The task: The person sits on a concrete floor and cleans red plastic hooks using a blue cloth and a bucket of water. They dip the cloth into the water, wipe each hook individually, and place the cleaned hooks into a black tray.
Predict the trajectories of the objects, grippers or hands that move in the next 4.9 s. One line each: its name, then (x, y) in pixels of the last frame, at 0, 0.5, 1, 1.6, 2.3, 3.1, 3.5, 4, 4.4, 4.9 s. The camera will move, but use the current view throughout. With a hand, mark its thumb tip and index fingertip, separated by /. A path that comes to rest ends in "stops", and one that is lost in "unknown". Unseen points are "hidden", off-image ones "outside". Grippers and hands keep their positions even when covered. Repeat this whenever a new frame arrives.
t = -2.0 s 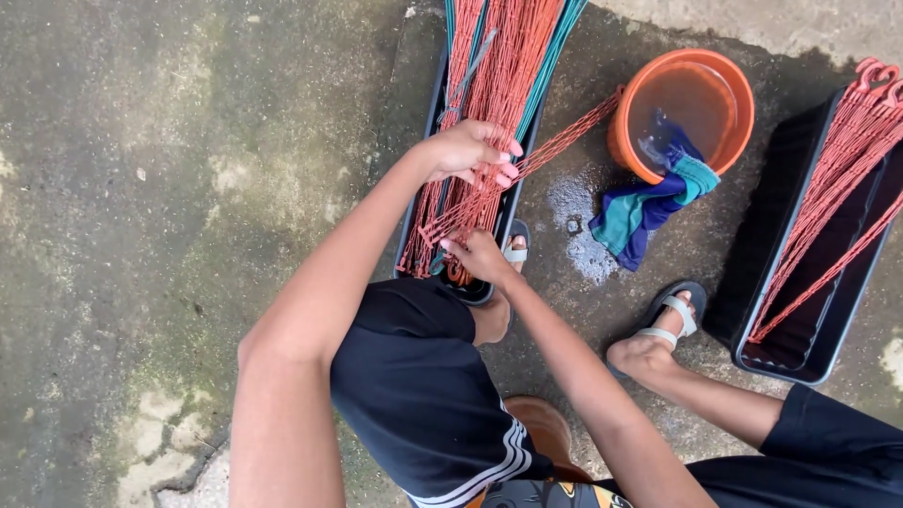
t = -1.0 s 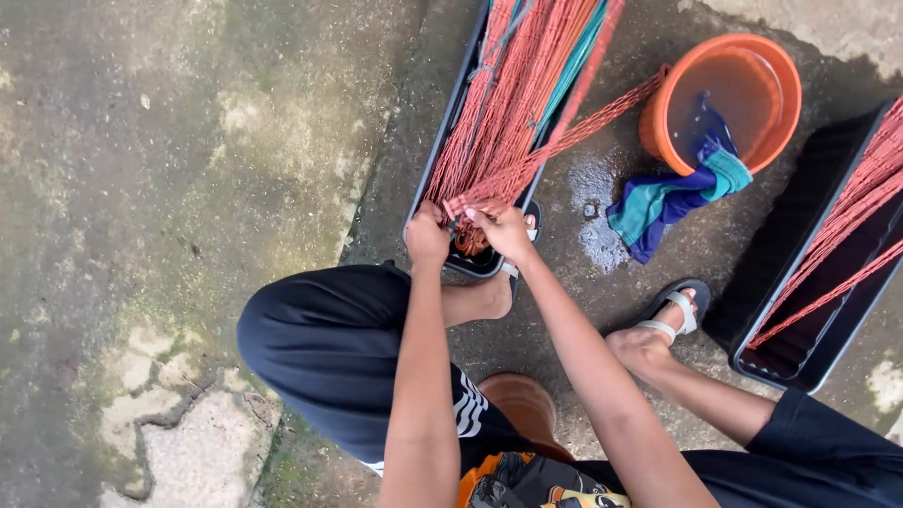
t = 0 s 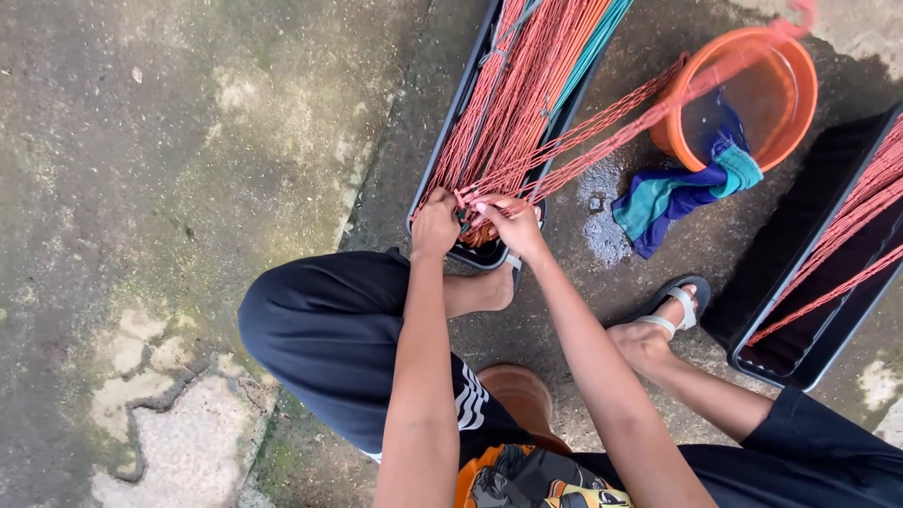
red plastic chain hanger with hook: (642, 124) (620, 119) (594, 103) (566, 117) (555, 116) (652, 183) (714, 137) (730, 86) (773, 40) (743, 38)
red plastic chain hanger with hook: (578, 134) (574, 139) (573, 136) (583, 129) (583, 139) (636, 153) (680, 181) (598, 136) (604, 122) (682, 38)
left hand: (449, 214)/(455, 210) (447, 215)/(447, 215) (437, 215)/(433, 208) (456, 227)/(455, 214) (457, 228)/(445, 216) (670, 170)/(605, 159) (811, 36)/(816, 21) (771, 36)/(792, 29) (804, 11)/outside (774, 1)/outside
right hand: (477, 206)/(473, 198) (474, 217)/(468, 206) (481, 214)/(471, 210) (468, 218)/(467, 225) (470, 226)/(462, 234) (583, 277)/(567, 260) (613, 281)/(597, 279) (580, 175)/(583, 176) (538, 156)/(543, 152) (599, 156)/(603, 137)

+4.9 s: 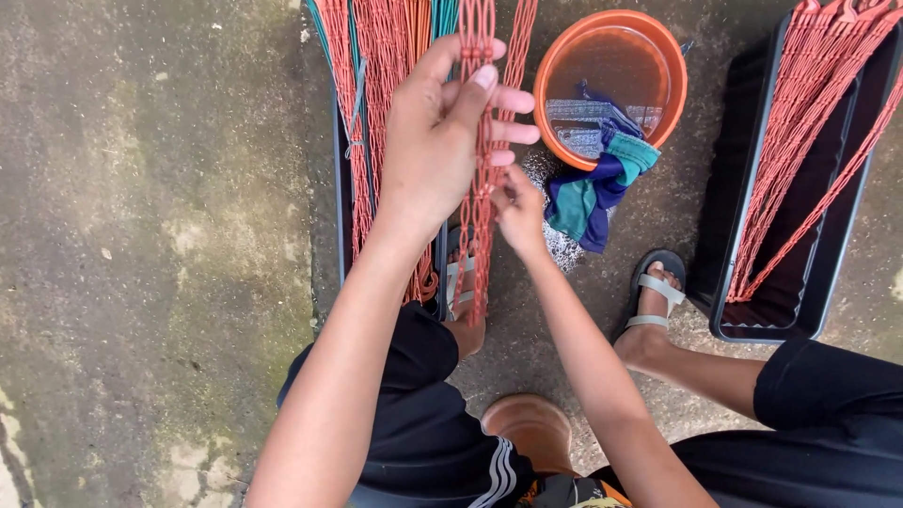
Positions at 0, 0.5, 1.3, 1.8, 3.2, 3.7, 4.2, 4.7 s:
red plastic chain hanger with hook: (478, 113) (456, 88) (572, 89) (563, 151) (588, 139) (606, 145) stops
red plastic chain hanger with hook: (516, 59) (377, 69) hidden hidden hidden hidden hidden hidden
blue and teal cloth: (600, 183) (600, 183) (590, 187) (611, 158) (637, 152) (639, 158) (633, 158) (643, 157)
left hand: (484, 76)/(505, 56) (460, 32)/outside (591, 28)/outside (591, 145)/(584, 124) (620, 124)/(612, 134) (656, 112)/(629, 133) (633, 118)/(607, 134) (646, 109)/(626, 126)
right hand: (494, 189)/(486, 174) (401, 160)/(382, 151) (589, 149)/(598, 133) (640, 111)/(628, 110) (659, 68)/(657, 84) (691, 60)/(660, 78) (655, 43)/(627, 41) (698, 43)/(668, 79)

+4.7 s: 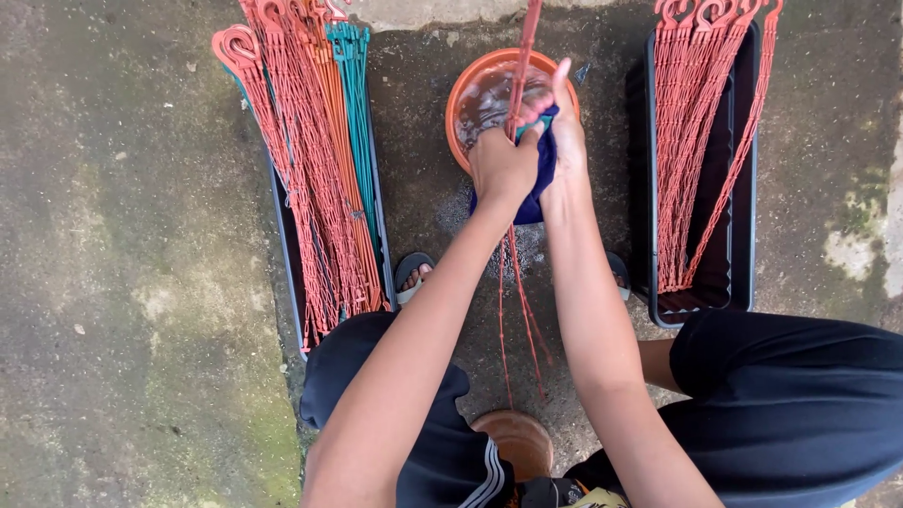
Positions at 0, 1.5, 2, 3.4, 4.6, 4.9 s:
red plastic chain hanger with hook: (509, 162) (501, 164) (485, 206) (632, 224) (624, 285) (626, 268)
blue and teal cloth: (533, 167) (524, 172) (551, 184) (679, 207) (656, 206) (671, 219)
left hand: (537, 125)/(527, 142) (518, 139)/(509, 154) (538, 213)/(530, 207) (635, 227)/(643, 234) (629, 230)/(642, 234) (648, 227)/(644, 231)
right hand: (562, 65)/(547, 98) (540, 65)/(546, 116) (565, 174)/(546, 115) (690, 193)/(699, 180) (650, 207)/(644, 204) (668, 195)/(669, 208)

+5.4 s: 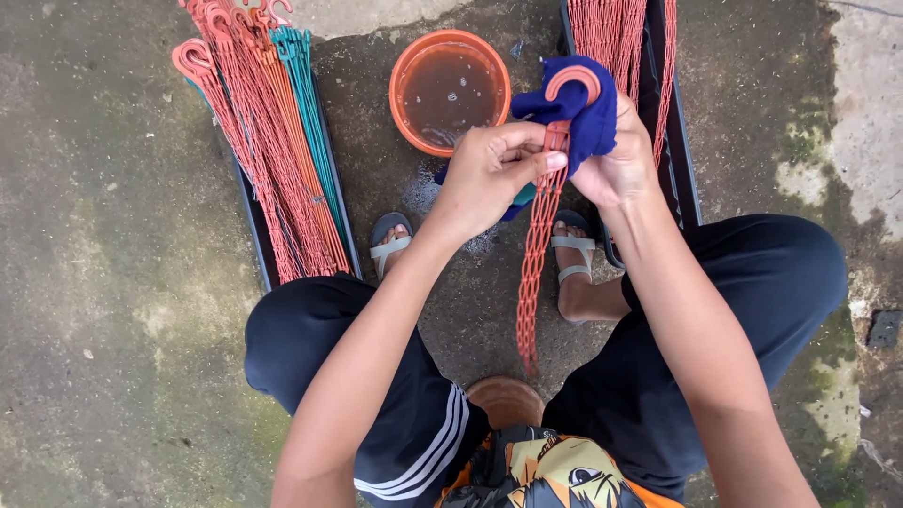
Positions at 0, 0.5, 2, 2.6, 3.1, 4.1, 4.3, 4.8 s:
red plastic chain hanger with hook: (543, 212) (552, 218) (544, 203) (540, 215) (545, 220) (562, 215) (562, 223) (549, 167)
blue and teal cloth: (571, 124) (571, 123) (578, 128) (564, 117) (592, 114) (604, 100) (577, 105) (568, 125)
left hand: (566, 161)/(572, 151) (570, 158)/(566, 165) (550, 157)/(544, 119) (550, 176)/(547, 162) (556, 162)/(565, 139) (585, 171)/(587, 163) (586, 177)/(585, 173) (561, 130)/(547, 118)
right hand: (566, 129)/(563, 93) (561, 124)/(560, 118) (585, 110)/(566, 133) (546, 114)/(539, 115) (550, 127)/(547, 128) (651, 73)/(609, 83) (620, 65)/(559, 96) (568, 90)/(560, 93)

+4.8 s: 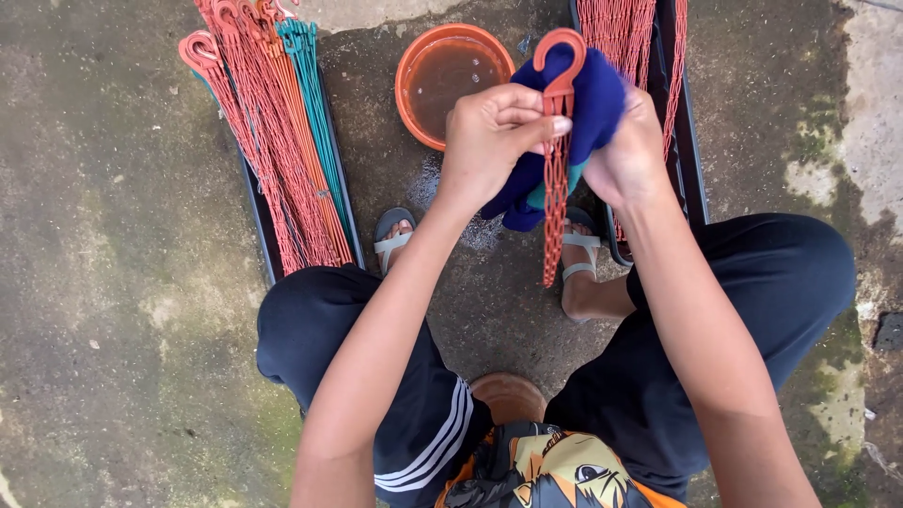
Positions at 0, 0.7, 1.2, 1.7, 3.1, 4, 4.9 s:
red plastic chain hanger with hook: (556, 162) (551, 174) (523, 168) (528, 198) (544, 206) stops
blue and teal cloth: (576, 120) (590, 116) (576, 102) (553, 120) (561, 121) (553, 122) (579, 116)
left hand: (569, 124)/(555, 113) (569, 132)/(563, 122) (526, 93)/(520, 119) (530, 107)/(517, 134) (542, 110)/(548, 109) (530, 127)/(529, 136) (552, 125)/(549, 143)
right hand: (576, 84)/(569, 87) (584, 104)/(592, 101) (580, 86)/(590, 94) (548, 100)/(539, 108) (564, 106)/(550, 110) (560, 103)/(546, 112) (601, 78)/(589, 109)

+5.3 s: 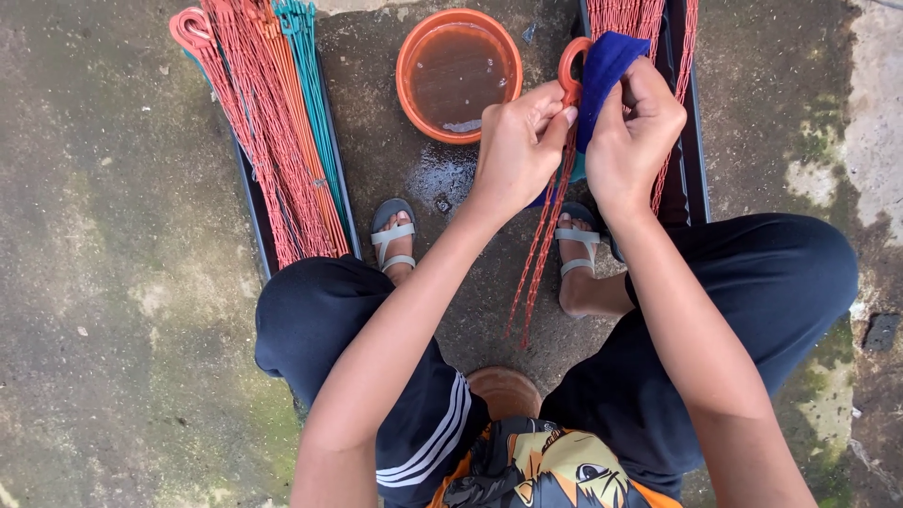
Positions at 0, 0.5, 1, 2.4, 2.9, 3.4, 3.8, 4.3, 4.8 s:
red plastic chain hanger with hook: (557, 190) (542, 195) (528, 154) (525, 191) (537, 186) (537, 186) (528, 178) (526, 179) (526, 168)
blue and teal cloth: (597, 99) (599, 109) (559, 119) (521, 152) (527, 155) (525, 147) (522, 150) (518, 156) (513, 161)
left hand: (567, 110)/(558, 131) (559, 107)/(556, 83) (556, 84)/(554, 60) (525, 23)/(525, 17) (558, 58)/(550, 63) (552, 58)/(547, 71) (553, 67)/(546, 76) (544, 66)/(533, 79) (544, 35)/(543, 36)
right hand: (619, 79)/(601, 105) (624, 76)/(617, 94) (555, 95)/(553, 73) (542, 157)/(528, 145) (550, 144)/(541, 141) (538, 104)/(538, 117) (533, 101)/(520, 93) (526, 120)/(526, 125) (533, 123)/(533, 147)

